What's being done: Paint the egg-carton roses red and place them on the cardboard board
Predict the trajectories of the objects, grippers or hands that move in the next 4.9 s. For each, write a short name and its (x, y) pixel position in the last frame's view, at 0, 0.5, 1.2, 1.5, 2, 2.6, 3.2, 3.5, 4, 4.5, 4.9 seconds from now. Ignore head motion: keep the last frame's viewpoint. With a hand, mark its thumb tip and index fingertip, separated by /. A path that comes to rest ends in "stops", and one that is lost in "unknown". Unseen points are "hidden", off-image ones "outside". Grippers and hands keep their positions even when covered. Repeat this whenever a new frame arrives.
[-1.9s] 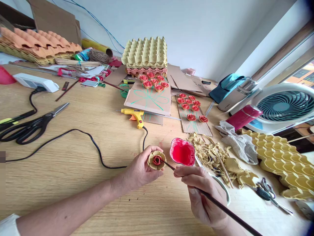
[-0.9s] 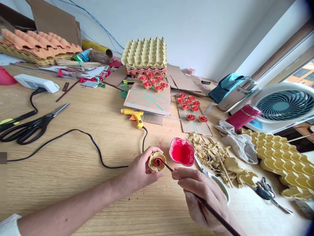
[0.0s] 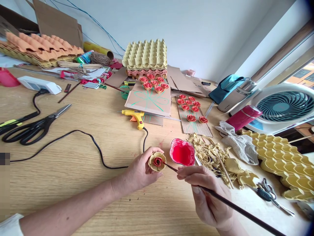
partly painted egg-carton rose: (158, 162) (157, 163) (157, 166) (158, 168) (156, 162) (156, 161) (154, 156) (151, 149) (149, 146) (147, 144) (144, 142)
long dark paintbrush: (216, 195) (209, 196) (215, 199) (221, 197) (225, 201) (254, 177) (252, 175) (248, 175) (246, 176) (258, 167) (274, 161)
left hand: (162, 176)/(162, 156) (160, 175)/(161, 158) (157, 173)/(164, 162) (156, 173)/(164, 162) (158, 171)/(161, 157) (159, 172)/(161, 154) (164, 169)/(159, 151) (162, 159)/(157, 151) (152, 150)/(154, 143) (159, 153)/(152, 145) (156, 150)/(149, 139)
right hand: (193, 186)/(183, 184) (188, 185)/(178, 181) (194, 191)/(182, 188) (198, 188)/(186, 187) (203, 196)/(191, 193) (249, 177)/(246, 176) (237, 171)/(231, 169) (227, 171)/(222, 170) (215, 170)/(207, 169) (239, 163)/(234, 162) (274, 158)/(268, 158)

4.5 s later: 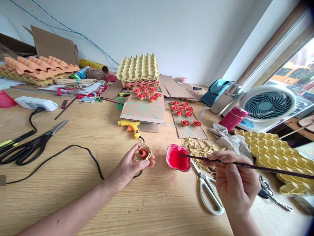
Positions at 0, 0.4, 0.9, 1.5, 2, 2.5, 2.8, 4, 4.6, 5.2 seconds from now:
partly painted egg-carton rose: (143, 153) (140, 151) (143, 155) (153, 167) (162, 182) (181, 161) (206, 145) (186, 156) (158, 167) (157, 174)
long dark paintbrush: (243, 165) (257, 158) (255, 157) (241, 158) (173, 172) (195, 158) (228, 141) (195, 151) (266, 164) (222, 162)
left hand: (154, 161)/(148, 153) (151, 158)/(144, 148) (152, 167)/(148, 150) (162, 184)/(156, 165) (172, 204)/(170, 178) (158, 164)/(153, 161) (145, 151)/(140, 149) (190, 172)/(188, 141) (167, 181)/(165, 158) (161, 188)/(160, 164)
right hand: (227, 163)/(222, 163) (256, 156)/(251, 156) (242, 154)/(236, 154) (219, 165)/(208, 168) (160, 195)/(158, 167) (182, 170)/(180, 151) (205, 154)/(207, 138) (187, 163)/(189, 147) (248, 157)/(220, 154) (194, 160)/(189, 166)

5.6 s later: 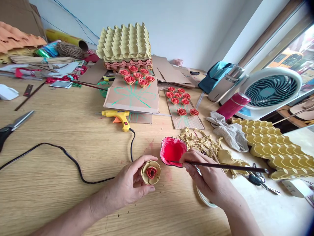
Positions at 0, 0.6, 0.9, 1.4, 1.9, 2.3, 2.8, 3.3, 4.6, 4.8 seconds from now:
long dark paintbrush: (218, 166) (228, 169) (222, 189) (215, 198) (217, 197) (210, 206) (224, 197) (216, 172) (213, 207) (212, 204)
left hand: (155, 190)/(156, 164) (151, 184)/(156, 164) stops
right hand: (185, 162)/(181, 168) (201, 170)/(189, 172) (195, 187)/(179, 183) (184, 193)/(171, 187) (193, 196)/(177, 190) (194, 209)/(175, 197) (203, 193)/(187, 189) (185, 165)/(179, 171) (190, 202)/(175, 197) (190, 201)/(174, 194)

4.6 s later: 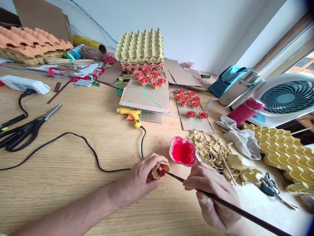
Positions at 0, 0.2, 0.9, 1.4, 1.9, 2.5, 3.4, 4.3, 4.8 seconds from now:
long dark paintbrush: (223, 203) (222, 199) (209, 203) (210, 206) (216, 206) (247, 180) (241, 187) (224, 202) (233, 202)
left hand: (158, 177)/(168, 166) (158, 178)/(168, 165) (158, 178)/(169, 166) (160, 180)/(168, 167) (161, 180)/(169, 167) (158, 179)/(165, 164) (160, 180)/(164, 162) (163, 182)/(169, 166) (163, 184)/(169, 168)
right hand: (199, 196)/(184, 190) (200, 194)/(183, 188) (189, 191)/(177, 187) (193, 203)/(178, 196) (199, 203)/(183, 196) (210, 169)/(202, 171) (218, 180)/(201, 179) (194, 188)/(179, 186) (197, 188)/(184, 186)

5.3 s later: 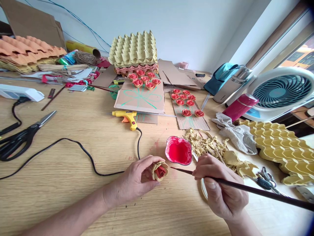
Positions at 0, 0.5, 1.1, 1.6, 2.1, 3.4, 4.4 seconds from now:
partly painted egg-carton rose: (160, 171) (164, 178) (164, 180) (159, 166) (157, 163) (159, 167) (161, 175)
long dark paintbrush: (235, 186) (173, 166) (205, 164) (191, 160) (197, 159) (190, 156) (204, 142)
left hand: (161, 184)/(164, 165) (165, 194)/(168, 170) (166, 197)/(168, 173) (163, 180)/(161, 159) (160, 177)/(159, 156) (158, 184)/(161, 158) (162, 194)/(164, 164)
right hand: (208, 180)/(195, 181) (176, 166)/(171, 172) (188, 160)/(189, 172) (193, 162)/(191, 166) (189, 160)/(189, 163) (189, 156)/(185, 156) (205, 147)/(201, 146)

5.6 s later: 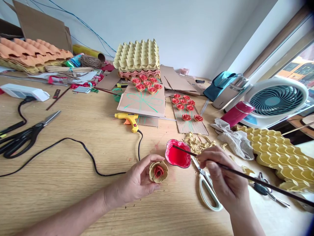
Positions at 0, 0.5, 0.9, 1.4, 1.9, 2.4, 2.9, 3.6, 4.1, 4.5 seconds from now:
long dark paintbrush: (235, 172) (226, 168) (221, 157) (215, 153) (226, 187) (208, 195) (204, 197) (208, 196) (201, 198) (200, 198)
left hand: (162, 188)/(163, 162) (155, 180)/(162, 163) (153, 179)/(161, 164) (156, 182)/(160, 161) (156, 182)/(160, 164) (157, 184)/(165, 165) stops
right hand: (207, 162)/(197, 164) (197, 163)/(190, 164) (196, 159)/(190, 164) (195, 158)/(192, 163) (189, 178)/(186, 177) (183, 180)/(177, 182) (179, 182)/(174, 186) (184, 181)/(177, 182) (179, 181)/(172, 185) (187, 188)/(179, 187)

